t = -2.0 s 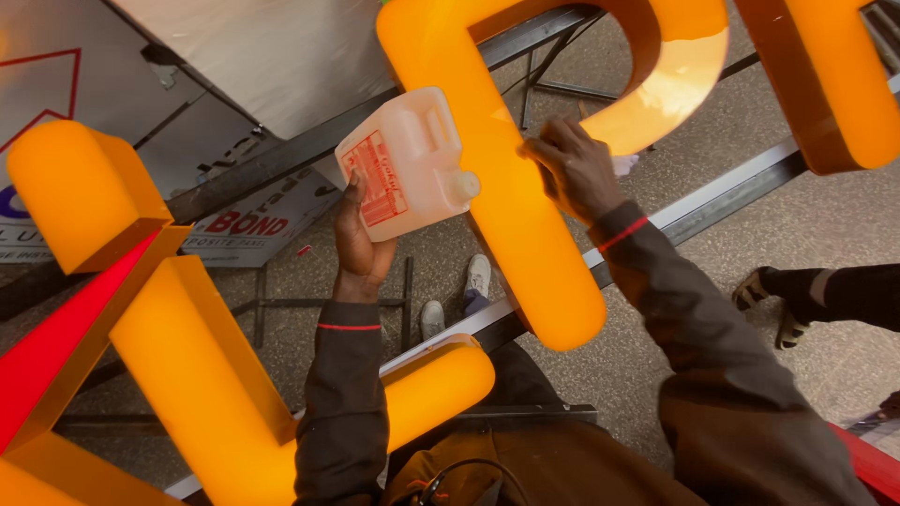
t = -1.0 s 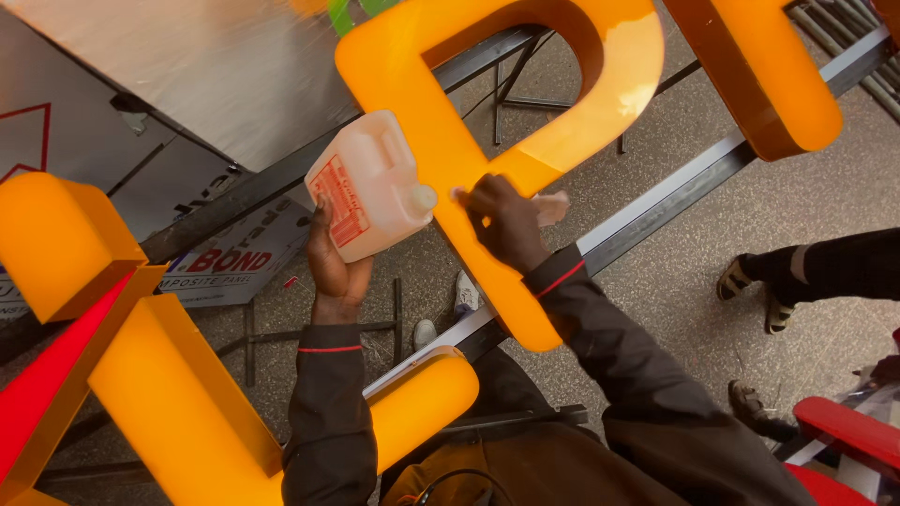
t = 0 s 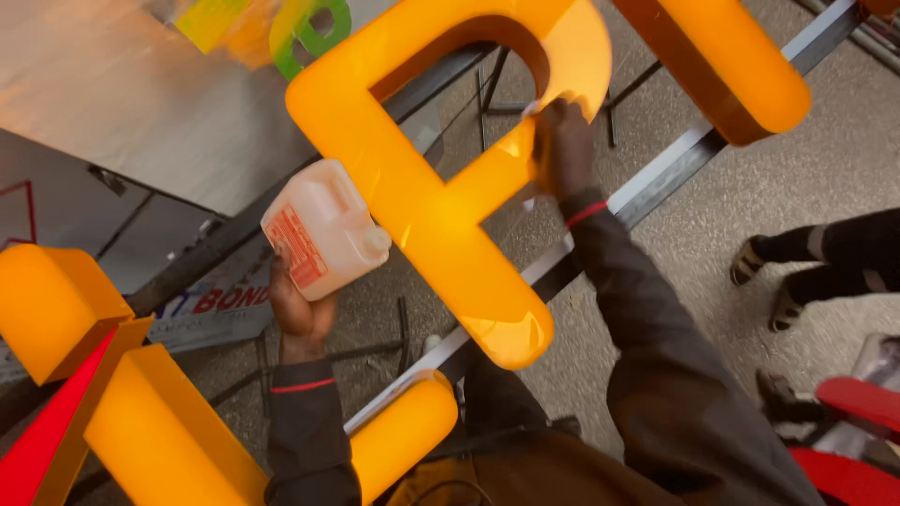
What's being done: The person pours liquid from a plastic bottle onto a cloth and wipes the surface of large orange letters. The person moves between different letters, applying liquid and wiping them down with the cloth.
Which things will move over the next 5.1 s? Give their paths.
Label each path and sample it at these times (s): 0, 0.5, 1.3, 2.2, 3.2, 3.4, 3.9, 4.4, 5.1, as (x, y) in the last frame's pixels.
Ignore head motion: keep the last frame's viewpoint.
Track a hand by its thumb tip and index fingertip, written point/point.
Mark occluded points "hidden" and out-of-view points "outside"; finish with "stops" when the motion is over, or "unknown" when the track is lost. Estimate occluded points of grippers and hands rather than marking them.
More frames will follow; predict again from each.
translucent plastic bottle with red label: (323, 229) (340, 223) (627, 165) (587, 88) (415, 85) (422, 83) (425, 81) (426, 68) (426, 65)
small white cloth: (533, 148) (483, 247) (633, 217) (577, 180) (534, 110) (569, 136) (583, 126) (554, 142) (612, 102)
left hand: (276, 245)/(295, 213) (293, 250)/(313, 216) (628, 181)/(557, 129) (601, 99)/(527, 42) (387, 118)/(382, 78) (390, 114)/(382, 80) (392, 110)/(383, 82) (391, 96)/(388, 70) (387, 92)/(392, 71)
right hand: (527, 130)/(527, 127) (485, 230)/(480, 209) (647, 186)/(634, 164) (591, 156)/(578, 133) (547, 125)/(527, 117) (524, 138)/(518, 132) (520, 128)/(523, 125) (516, 130)/(515, 133) (535, 125)/(529, 121)

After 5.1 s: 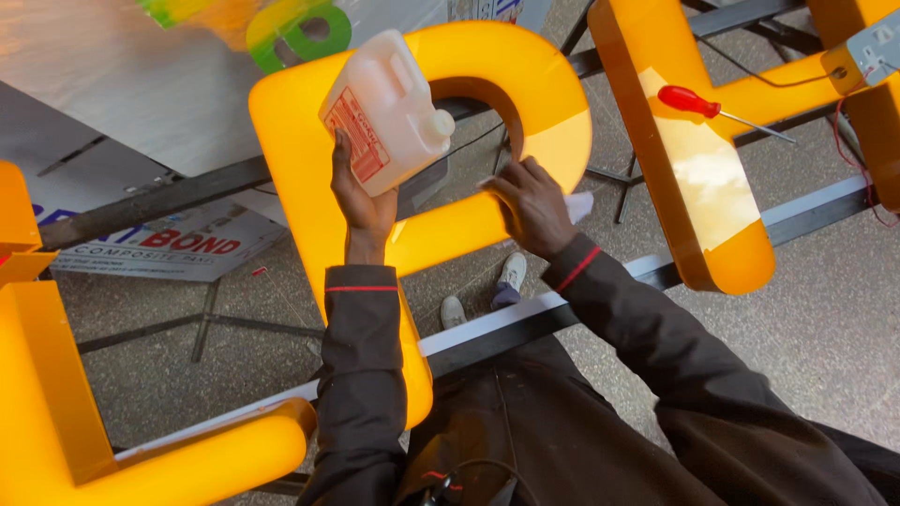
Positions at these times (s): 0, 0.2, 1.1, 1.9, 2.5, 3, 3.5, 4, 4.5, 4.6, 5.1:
small white cloth: (574, 207) (561, 216) (578, 192) (588, 200) (580, 187) (588, 202) (593, 196) (593, 198) (587, 207) (586, 209) (590, 202)
left hand: (327, 130)/(352, 107) (331, 131)/(356, 110) (336, 131)/(358, 107) (331, 131)/(356, 111) (337, 131)/(359, 110) (339, 129)/(363, 108) (342, 127)/(364, 106) stops
right hand: (494, 199)/(489, 194) (488, 218)/(484, 195) (517, 190)/(509, 181) (524, 177)/(518, 178) (529, 175)/(522, 177) (527, 195)/(516, 183) (528, 165)/(525, 159) (525, 178)/(519, 167) (527, 181)/(520, 163) (520, 182)/(513, 168) (530, 182)/(521, 168)

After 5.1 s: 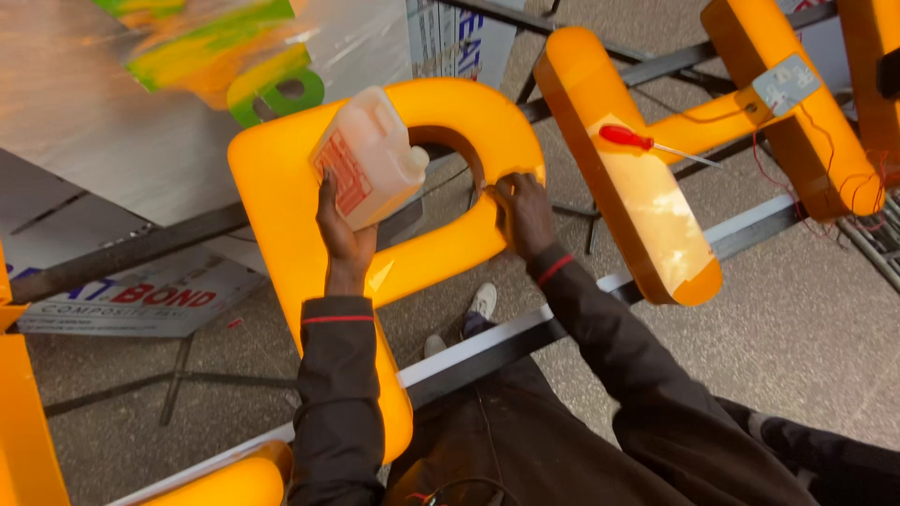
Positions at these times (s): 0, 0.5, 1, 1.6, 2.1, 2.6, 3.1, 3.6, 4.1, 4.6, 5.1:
small white cloth: (550, 231) (553, 225) (552, 226) hidden hidden hidden hidden (539, 215) (544, 209) (539, 245) hidden
right hand: (495, 217)/(486, 205) (494, 210)/(486, 203) (494, 223)/(485, 213) (492, 211)/(479, 201) (493, 217)/(482, 199) (490, 205)/(484, 198) (479, 230)/(472, 217) (487, 219)/(478, 196) (532, 165)/(529, 165) (531, 191)/(521, 189) (518, 89)/(507, 89)

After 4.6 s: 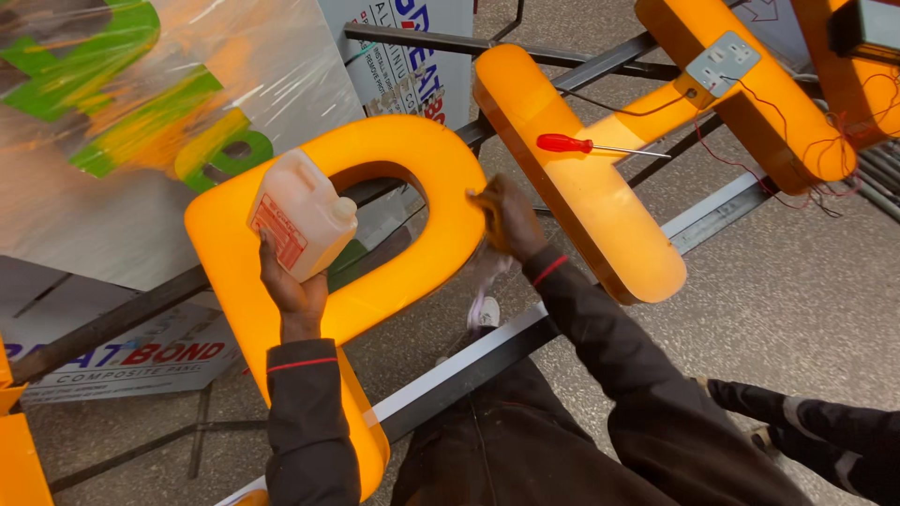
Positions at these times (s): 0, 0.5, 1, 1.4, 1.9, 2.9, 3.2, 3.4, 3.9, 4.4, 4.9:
translucent plastic bottle with red label: (301, 215) (306, 221) (319, 225) (321, 228) (317, 224) (322, 228) (321, 228) (325, 228) stops
left hand: (255, 236)/(279, 214) (260, 232)/(272, 214) (273, 233)/(284, 217) (278, 238)/(289, 223) (274, 234)/(286, 220) (279, 241)/(291, 227) (277, 239)/(289, 225) (284, 242)/(295, 228) stops
right hand: (472, 209)/(463, 208) (443, 114)/(435, 115) (435, 132)/(440, 135) (443, 136)/(441, 137) (448, 137)/(446, 140) (448, 139)/(448, 140) (461, 149)/(458, 149) (453, 142)/(446, 138) stops

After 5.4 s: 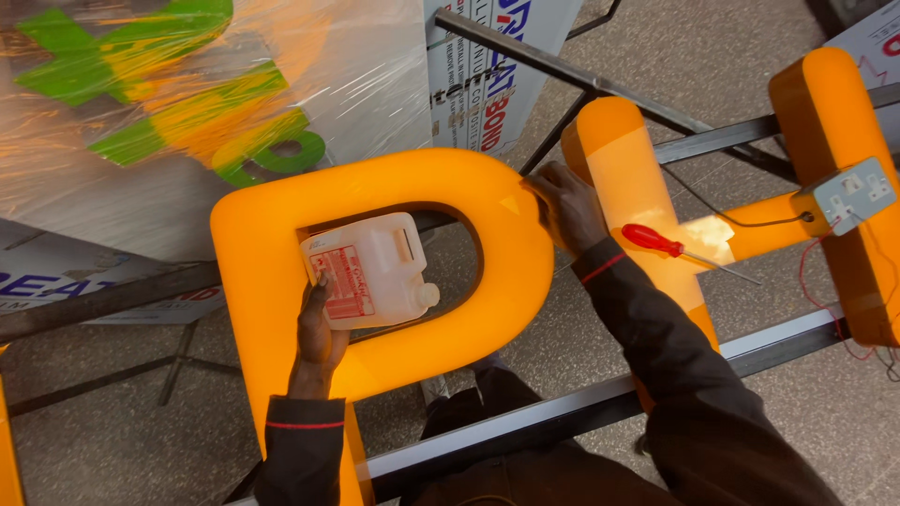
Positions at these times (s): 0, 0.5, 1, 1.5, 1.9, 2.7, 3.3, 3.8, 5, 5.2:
translucent plastic bottle with red label: (367, 271) (366, 268) (368, 270) (368, 270) (375, 266) (381, 263) (382, 273) (347, 248) (225, 241) (196, 247)
small white cloth: hidden hidden hidden (563, 236) (552, 198) (550, 218) (563, 288) hidden (520, 202) (484, 168)
left hand: (323, 280)/(337, 259) (322, 279)/(335, 256) (325, 280)/(336, 255) (326, 283)/(337, 259) (330, 275)/(345, 253) (341, 273)/(353, 249) (341, 281)/(353, 261) (293, 266)/(307, 238) (185, 296)/(197, 243) (162, 304)/(171, 252)
right hand: (530, 193)/(521, 192) (526, 190)/(520, 193) (532, 201)/(528, 206) (535, 210)/(536, 204) (497, 173)/(496, 167) (500, 179)/(512, 174) (539, 247)/(548, 243) (477, 159)/(480, 148) (448, 226)/(485, 179) (392, 195)/(427, 141)

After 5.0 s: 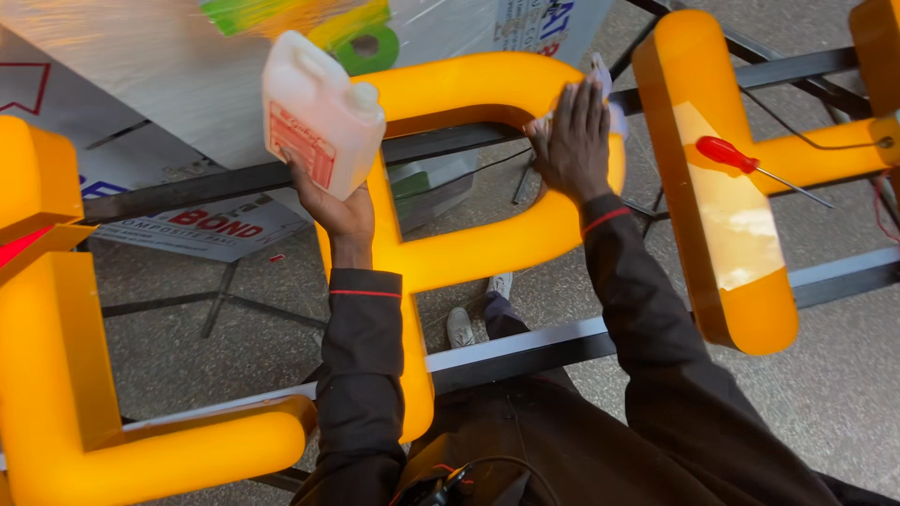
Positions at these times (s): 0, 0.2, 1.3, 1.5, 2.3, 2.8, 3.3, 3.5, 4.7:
translucent plastic bottle with red label: (321, 118) (294, 121) (225, 178) (217, 184) (161, 196) (209, 165) (227, 165) (256, 212) (235, 441)
small white cloth: (602, 101) (567, 67) (601, 112) (459, 89) (342, 94) (619, 114) (479, 248) (551, 223) (350, 148)
left hand: (287, 161)/(291, 122) (266, 168)/(267, 129) (203, 233)/(205, 207) (210, 238)/(210, 208) (150, 261)/(150, 226) (179, 216)/(180, 173) (200, 217)/(189, 180) (218, 257)/(221, 220) outside/(192, 459)
right hand: (526, 127)/(567, 79) (472, 94)/(510, 40) (508, 119)/(530, 66) (373, 110)/(381, 55) (297, 137)/(274, 78) (577, 148)/(608, 102) (443, 303)/(458, 245) (533, 258)/(554, 216) (279, 196)/(258, 133)

